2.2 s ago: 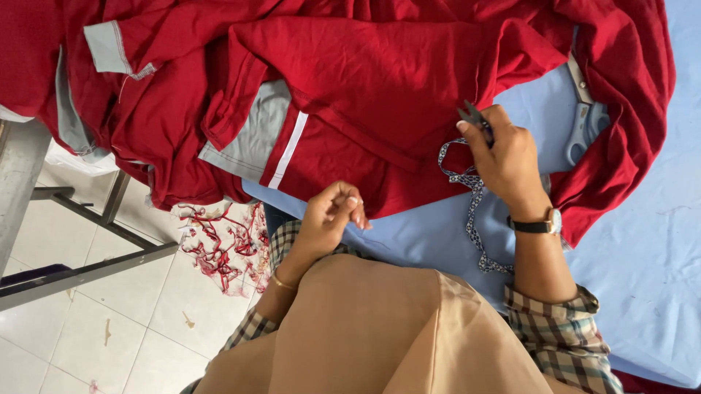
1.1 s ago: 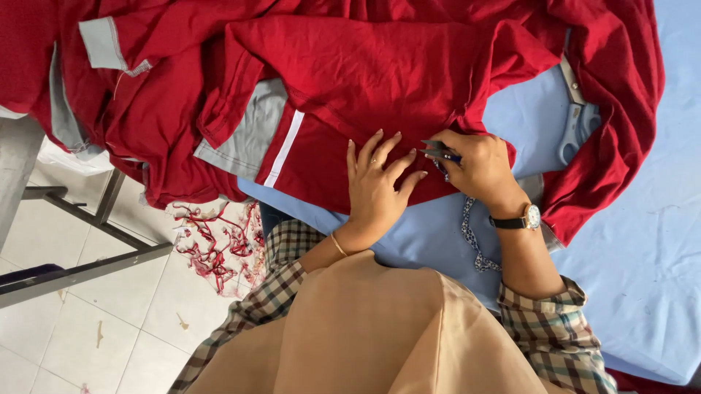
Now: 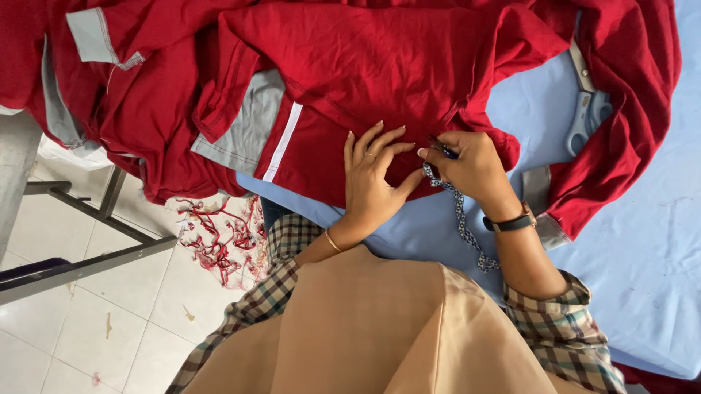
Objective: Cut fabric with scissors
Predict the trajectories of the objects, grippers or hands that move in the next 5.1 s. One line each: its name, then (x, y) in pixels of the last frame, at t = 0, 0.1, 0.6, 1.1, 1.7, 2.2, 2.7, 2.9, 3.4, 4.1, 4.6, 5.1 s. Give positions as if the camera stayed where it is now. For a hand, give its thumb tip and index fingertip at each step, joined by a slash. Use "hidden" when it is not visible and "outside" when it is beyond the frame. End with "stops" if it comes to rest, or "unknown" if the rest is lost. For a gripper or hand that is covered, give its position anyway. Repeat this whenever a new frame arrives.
dark thread snips with patterned lanyard: (444, 149) (449, 143) (446, 147) (442, 148) (442, 148) (423, 159) (433, 151) (434, 157) (419, 164) (431, 163) (423, 159) (580, 153)
left hand: (427, 171)/(412, 147) (426, 167)/(413, 148) (409, 155)/(409, 154) (410, 152)/(408, 152) (402, 151)/(400, 151) (406, 158)/(402, 157) (401, 157)/(401, 158) (400, 158)/(399, 161) (404, 159)/(400, 163) (401, 159)/(400, 165) (406, 162)/(403, 170) (194, 225)/(222, 236)
right hand: (425, 153)/(429, 154) (425, 150)/(427, 155) (421, 151)/(425, 157) (420, 155)/(423, 158) (432, 157)/(447, 153) (423, 168)/(436, 168) (427, 159)/(444, 167) (427, 163)/(445, 166) (417, 172)/(432, 171) (427, 174)/(441, 169) (425, 165)/(438, 169) (524, 135)/(542, 141)

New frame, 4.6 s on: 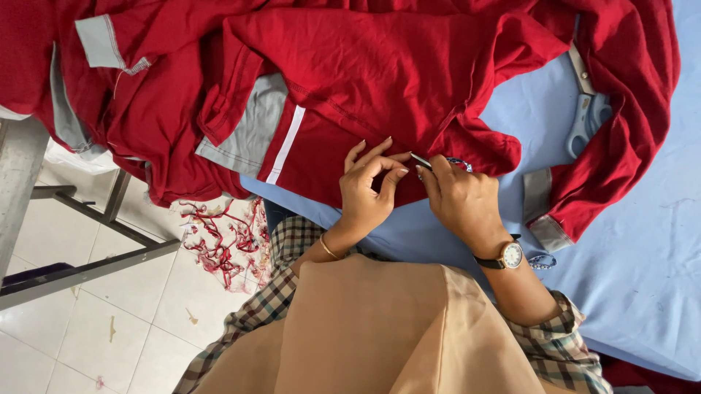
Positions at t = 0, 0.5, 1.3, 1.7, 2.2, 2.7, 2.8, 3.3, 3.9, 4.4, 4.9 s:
dark thread snips with patterned lanyard: (423, 163) (579, 156) (446, 156) (441, 151) (425, 192) (412, 174) (413, 174) (410, 171) (444, 151) (457, 178) (601, 165)
red long-sleeved shirt with grey panel and white stripe: (402, 89) (402, 89) (393, 103) (400, 100) (397, 101) (397, 102) (397, 102) stops
left hand: (406, 166)/(403, 174) (197, 229)/(224, 240) (407, 165)/(400, 143) (394, 146)/(396, 141) (387, 143)/(391, 144) (386, 145)/(390, 144) (387, 145)/(390, 144) (390, 148)/(392, 148) (379, 144)/(386, 147) (237, 219)/(244, 214) (206, 242)/(202, 245)
right hand: (425, 169)/(438, 173) (523, 139)/(541, 145) (420, 153)/(417, 155) (418, 146)/(418, 156) (419, 158)/(401, 174) (413, 150)/(396, 171) (413, 150)/(396, 170) (411, 150)/(396, 170) (417, 160)/(420, 141) (437, 185)/(435, 185) (560, 163)/(571, 148)

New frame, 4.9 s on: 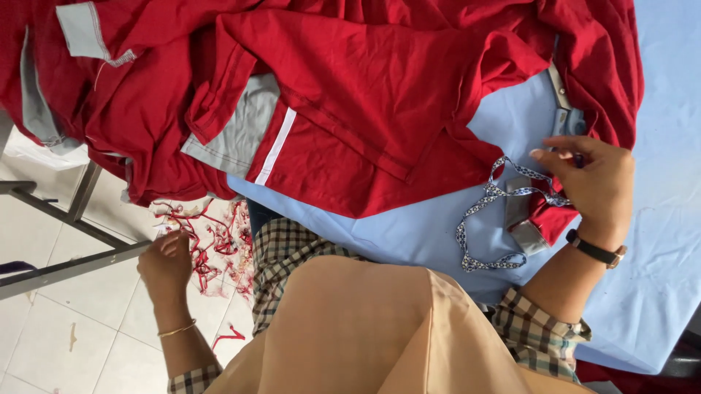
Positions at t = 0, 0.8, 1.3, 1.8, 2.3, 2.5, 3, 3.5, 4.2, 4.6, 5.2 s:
dark thread snips with patterned lanyard: (570, 156) (427, 208) (397, 171) (380, 157) (380, 147) (374, 159) (340, 165) (344, 159) (383, 171) (430, 156) (633, 166)
red long-sleeved shirt with grey panel and white stripe: (391, 95) (394, 83) (390, 82) (397, 78) (390, 75) (389, 74) (384, 72) (391, 72) (391, 72) (389, 63) (406, 61)
left hand: (184, 232)/(179, 235) (373, 155)/(379, 155) (355, 163)/(346, 143) (326, 149)/(329, 148) (318, 157)/(323, 156) (317, 158)/(321, 155) (322, 168)/(324, 165) (319, 167)/(325, 173) (210, 243)/(176, 233) (262, 156)/(261, 140) (253, 64)/(226, 35)
right hand: (534, 154)/(543, 142) (409, 218)/(398, 199) (372, 163)/(361, 152) (361, 148)/(349, 143) (368, 147)/(357, 144) (355, 160)/(348, 153) (338, 167)/(353, 166) (342, 161)/(359, 166) (360, 170)/(357, 140) (404, 157)/(417, 149) (589, 157)/(602, 172)

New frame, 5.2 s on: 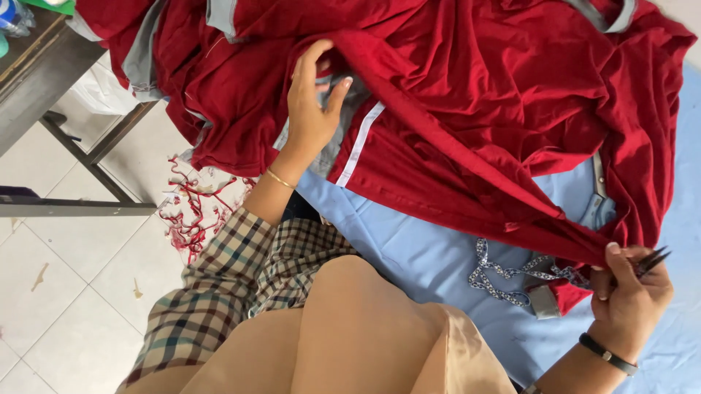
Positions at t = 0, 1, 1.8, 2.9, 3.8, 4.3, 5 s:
dark thread snips with patterned lanyard: (648, 263) (435, 95) (395, 98) (421, 106) (412, 106) (401, 110) (395, 107)
red long-sleeved shirt with grey panel and white stripe: (476, 115) (484, 101) (485, 101) (495, 100) stops
left hand: (346, 77)/(333, 47) (369, 105)/(366, 97) (348, 89)/(350, 96) (388, 104)/(390, 97) (390, 99)/(385, 101) (388, 97)/(385, 97) (389, 95)/(385, 95)
right hand: (609, 244)/(619, 261) (426, 99)/(433, 89) (382, 98)/(392, 96) (410, 108)/(417, 102) (402, 111)/(418, 114) (393, 116)/(410, 117) (389, 115)/(406, 115)

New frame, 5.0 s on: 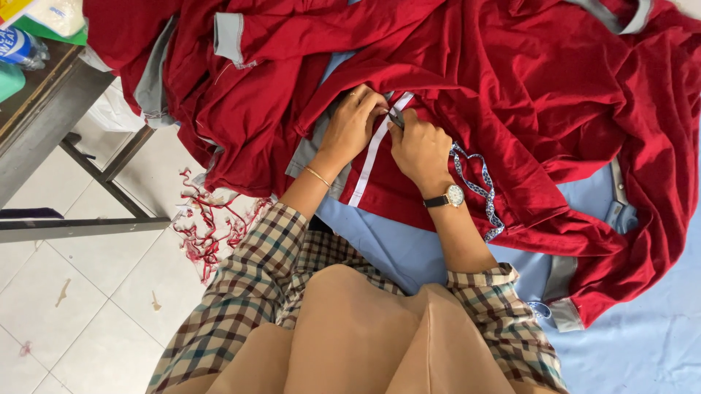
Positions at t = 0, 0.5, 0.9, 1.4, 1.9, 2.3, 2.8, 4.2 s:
red long-sleeved shirt with grey panel and white stripe: (498, 109) (500, 112) (500, 113) (499, 111) (503, 113) (502, 114) (500, 112) (496, 156)
left hand: (388, 109)/(385, 108) (386, 108)/(383, 108) (381, 104)/(380, 105) (384, 103)/(383, 106) (380, 98)/(378, 100) (378, 98)/(379, 98) (378, 101)/(379, 102) (243, 230)/(242, 225)
right hand: (390, 127)/(407, 126) (393, 123)/(404, 126) (394, 126)/(402, 131) (390, 130)/(399, 134) (393, 122)/(401, 127) (382, 115)/(396, 118) (380, 116)/(394, 120) (631, 267)/(653, 263)

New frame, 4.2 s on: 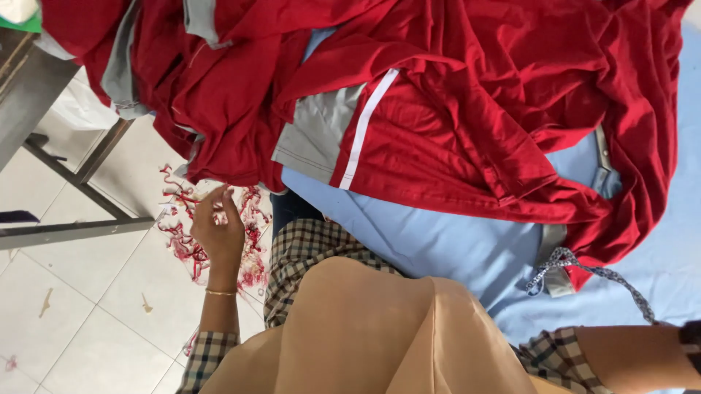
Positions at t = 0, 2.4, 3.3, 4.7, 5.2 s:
dark thread snips with patterned lanyard: hidden (632, 221) (632, 240) hidden (472, 213)
red long-sleeved shirt with grey panel and white stripe: (482, 93) hidden (458, 67) (465, 72) (468, 70)
right hand: (617, 186)/(637, 180) (601, 224)/(621, 204) (574, 173)/(577, 161) (673, 228)/(670, 229) (471, 198)/(464, 180)

